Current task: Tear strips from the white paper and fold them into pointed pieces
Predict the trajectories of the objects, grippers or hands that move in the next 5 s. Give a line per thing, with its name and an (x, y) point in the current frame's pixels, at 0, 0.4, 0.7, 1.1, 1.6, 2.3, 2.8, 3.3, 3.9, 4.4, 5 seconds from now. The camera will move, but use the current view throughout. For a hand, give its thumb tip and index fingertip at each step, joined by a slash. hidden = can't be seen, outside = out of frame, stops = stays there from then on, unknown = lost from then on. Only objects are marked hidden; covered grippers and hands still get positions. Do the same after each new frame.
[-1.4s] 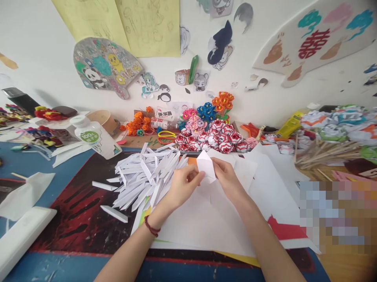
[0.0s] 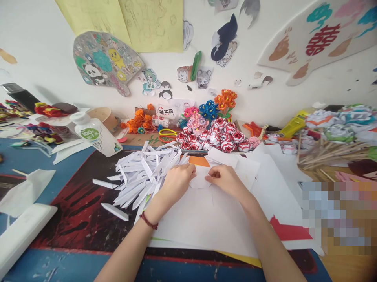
left hand: (193, 174)/(192, 175) (192, 175)/(195, 174) (191, 174)/(194, 177) (189, 174)/(194, 178) (187, 176)/(196, 177) (192, 175)/(194, 179) (193, 179)/(192, 183) (194, 181)/(192, 184) (190, 179)/(191, 184) (199, 177)/(196, 176) (198, 175)/(196, 178)
right hand: (207, 178)/(209, 180) (210, 177)/(204, 172) (210, 177)/(204, 172) (210, 176)/(203, 172) (210, 175)/(204, 172) (212, 174)/(206, 177) (210, 177)/(208, 183) (210, 178)/(209, 184) (214, 180)/(209, 185) (206, 177)/(207, 174) (204, 176)/(202, 180)

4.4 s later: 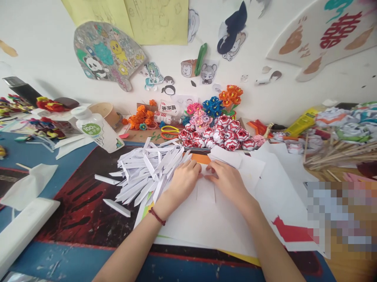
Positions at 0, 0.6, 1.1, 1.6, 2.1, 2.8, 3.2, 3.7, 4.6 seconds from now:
small white paper piece: (204, 170) (203, 170) (203, 175) (204, 175) (208, 156) (203, 173) stops
left hand: (202, 175)/(199, 174) (200, 173)/(199, 176) (194, 171)/(195, 176) (196, 169)/(195, 174) (204, 168)/(200, 169) (194, 171)/(195, 175) (195, 171)/(197, 175) (201, 177)/(196, 179) (197, 180)/(195, 183)
right hand: (209, 175)/(210, 172) (207, 174)/(205, 178) (208, 173)/(208, 177) (217, 171)/(213, 177) (210, 165)/(210, 165) (212, 175)/(210, 175) (212, 175)/(208, 175) (213, 175)/(212, 180) (212, 176)/(209, 180)

